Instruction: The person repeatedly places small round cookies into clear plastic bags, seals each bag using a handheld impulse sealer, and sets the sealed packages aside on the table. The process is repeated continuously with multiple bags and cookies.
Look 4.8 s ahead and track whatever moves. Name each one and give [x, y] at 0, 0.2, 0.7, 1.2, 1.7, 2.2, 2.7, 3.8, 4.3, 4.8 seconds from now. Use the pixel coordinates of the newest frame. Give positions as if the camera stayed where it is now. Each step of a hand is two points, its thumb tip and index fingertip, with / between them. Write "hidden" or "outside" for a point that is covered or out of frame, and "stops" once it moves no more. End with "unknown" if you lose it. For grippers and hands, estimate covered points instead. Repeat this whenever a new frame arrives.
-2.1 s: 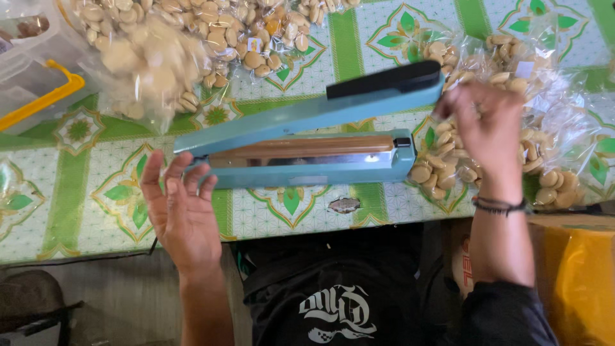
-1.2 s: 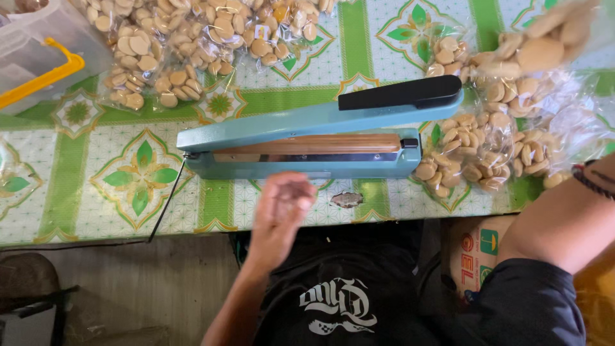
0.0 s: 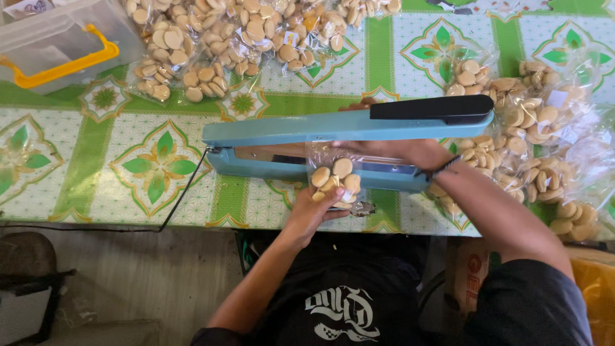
blue impulse sealer with black handle: [332, 144] [332, 144] [323, 154] [325, 155] [322, 152] [330, 149] [334, 143] stops
clear bag of round cookies: [334, 179] [327, 178] [312, 176] [312, 176] [312, 173] [322, 183] [344, 247] hidden hidden hidden
clear bag of round cookies: [468, 77] [468, 77] [468, 77] [468, 77] [468, 77] [468, 77] [468, 77] [519, 51] [377, 223] [346, 189]
left hand: [339, 190]/[342, 184] [333, 188]/[336, 181] [316, 184]/[319, 179] [315, 182]/[318, 177] [315, 182]/[318, 175] [326, 206]/[327, 190] [331, 215]/[327, 209] [307, 192]/[301, 171] [381, 213]/[383, 201] [320, 176]/[309, 166]
right hand: [342, 139]/[332, 126] [419, 40]/[404, 43] [369, 116]/[373, 120] [364, 120]/[361, 134] [363, 120]/[355, 116] [370, 125]/[367, 113] [356, 230]/[366, 225] [550, 64]/[587, 42] [407, 228]/[410, 221] [361, 174]/[366, 170]

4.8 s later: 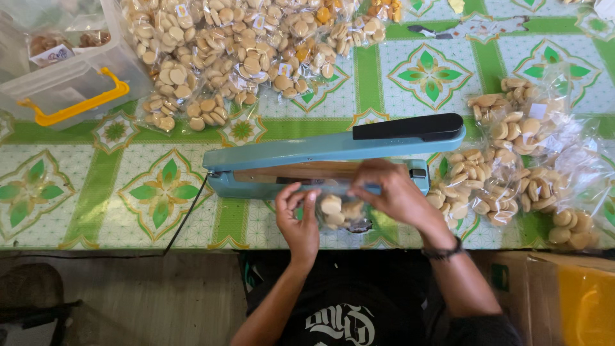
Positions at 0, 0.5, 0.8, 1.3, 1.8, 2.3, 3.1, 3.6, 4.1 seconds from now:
blue impulse sealer with black handle: [327, 163] [327, 163] [327, 163] [318, 176] [316, 174] [319, 172] [323, 161] stops
clear bag of round cookies: [340, 207] [339, 200] [316, 199] [316, 198] [315, 199] [317, 200] [334, 272] hidden hidden
left hand: [313, 195]/[303, 186] [342, 207]/[344, 200] [317, 204]/[322, 199] [315, 199]/[322, 197] [313, 198]/[321, 195] [316, 201]/[322, 196] [318, 244]/[314, 241] [239, 206]/[216, 174] [350, 232]/[345, 208]
right hand: [350, 191]/[354, 187] [360, 155]/[361, 145] [433, 84]/[435, 66] [371, 138]/[375, 135] [368, 138]/[369, 135] [371, 119]/[373, 102] [339, 257]/[356, 250] [569, 103]/[569, 100] unknown

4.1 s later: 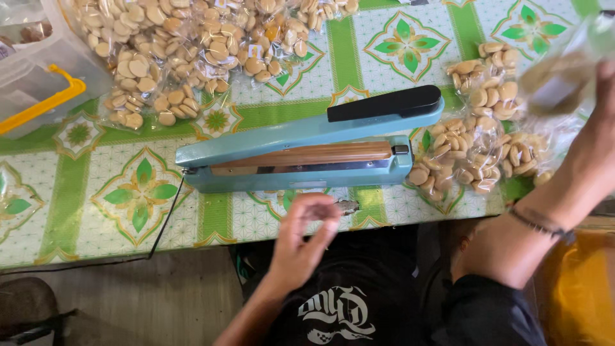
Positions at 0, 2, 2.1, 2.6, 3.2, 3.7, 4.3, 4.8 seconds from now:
blue impulse sealer with black handle: [304, 148] [304, 148] [304, 148] [298, 160] [299, 159] [302, 156] [307, 146] [307, 146]
clear bag of round cookies: hidden [294, 181] [287, 179] [278, 183] [277, 183] [279, 183] [323, 235] hidden
left hand: [338, 221]/[331, 196] [294, 188]/[294, 183] [283, 185]/[287, 182] [272, 184]/[277, 180] [271, 185]/[278, 181] [275, 188]/[280, 183] [314, 234]/[300, 203] [214, 183]/[203, 156]

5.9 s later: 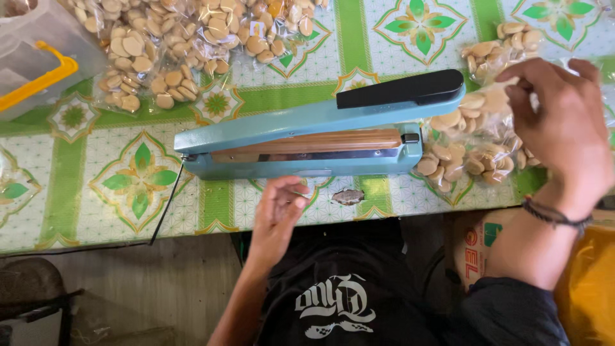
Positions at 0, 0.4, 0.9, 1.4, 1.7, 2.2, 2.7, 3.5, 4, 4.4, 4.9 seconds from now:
blue impulse sealer with black handle: [308, 136] [308, 136] [308, 136] [308, 136] [302, 151] [305, 149] [303, 149] [312, 137] stops
clear bag of round cookies: [471, 111] [386, 223] [322, 184] [293, 173] [287, 178] [288, 177] [287, 177] [311, 209] [224, 120] hidden hidden
clear bag of round cookies: [515, 82] [515, 82] [515, 82] [515, 82] [515, 82] [515, 82] [515, 82] [515, 82] [515, 82] [515, 82] [541, 97]
left hand: [304, 200]/[300, 179] [373, 254]/[371, 192] [327, 195]/[328, 187] [293, 180]/[299, 176] [288, 179]/[298, 178] [287, 176]/[295, 175] [286, 176]/[295, 176] [319, 220]/[316, 191] [199, 175]/[183, 151] [222, 195]/[201, 160] [278, 204]/[274, 177]
right hand: [521, 89]/[511, 82] [406, 209]/[382, 195] [324, 157]/[292, 149] [413, 73]/[409, 37] [364, 101]/[366, 86] [365, 107]/[368, 97] [367, 106]/[367, 92] [308, 199]/[315, 189] [445, 169]/[433, 175] [595, 65]/[608, 67] [610, 81]/[613, 62]

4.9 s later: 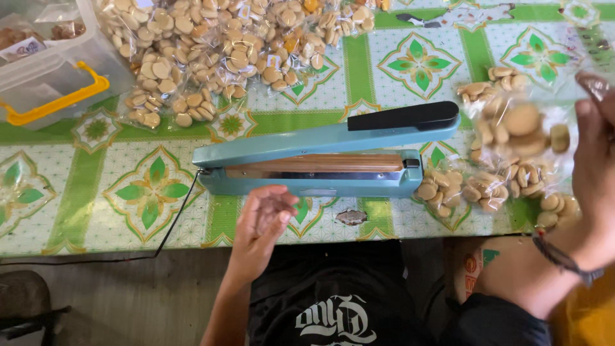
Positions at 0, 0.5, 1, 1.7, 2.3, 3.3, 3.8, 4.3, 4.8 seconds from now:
blue impulse sealer with black handle: [317, 158] [317, 158] [317, 158] [311, 169] [312, 170] [319, 157] stops
clear bag of round cookies: [519, 130] [348, 233] [312, 192] [301, 192] [299, 193] [315, 211] [340, 277] hidden hidden
left hand: [288, 214]/[286, 189] [358, 254]/[362, 227] [316, 206]/[321, 197] [300, 198]/[306, 191] [299, 198]/[305, 192] [317, 231]/[321, 214] [326, 247]/[324, 242] [224, 203]/[213, 174] [263, 210]/[258, 186]
right hand: [573, 119]/[574, 104] [339, 206]/[322, 193] [402, 56]/[398, 57] [367, 129]/[367, 127] [361, 135]/[355, 136] [326, 206]/[325, 184] [373, 256]/[382, 254] [503, 162]/[512, 154] [451, 168]/[454, 162]

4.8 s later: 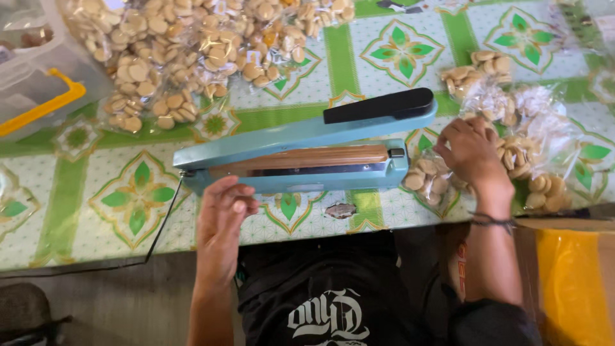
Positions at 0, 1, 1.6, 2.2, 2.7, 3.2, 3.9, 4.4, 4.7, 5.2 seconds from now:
blue impulse sealer with black handle: [299, 150] [299, 150] [299, 150] [299, 150] [299, 150] [299, 150] [296, 162] [295, 162] [295, 164] [295, 147]
clear bag of round cookies: [429, 178] [334, 196] [323, 197] [320, 194] [326, 189] [293, 188] [292, 187] [293, 189] [293, 189] [308, 188]
left hand: [243, 210]/[236, 186] [323, 197]/[313, 197] [299, 189]/[295, 187] [287, 180]/[288, 171] [324, 193]/[323, 187] [292, 190]/[298, 187] [288, 188]/[294, 188] [289, 189]/[296, 189] [289, 190]/[296, 190] [306, 215]/[301, 194]
right hand: [436, 150]/[439, 144] [334, 193]/[341, 182] [328, 195]/[334, 171] [329, 193]/[337, 187] [324, 146]/[328, 136] [426, 76]/[424, 66] [367, 116]/[363, 114] [367, 116]/[361, 114] [368, 114]/[363, 112] [345, 164]/[344, 152]

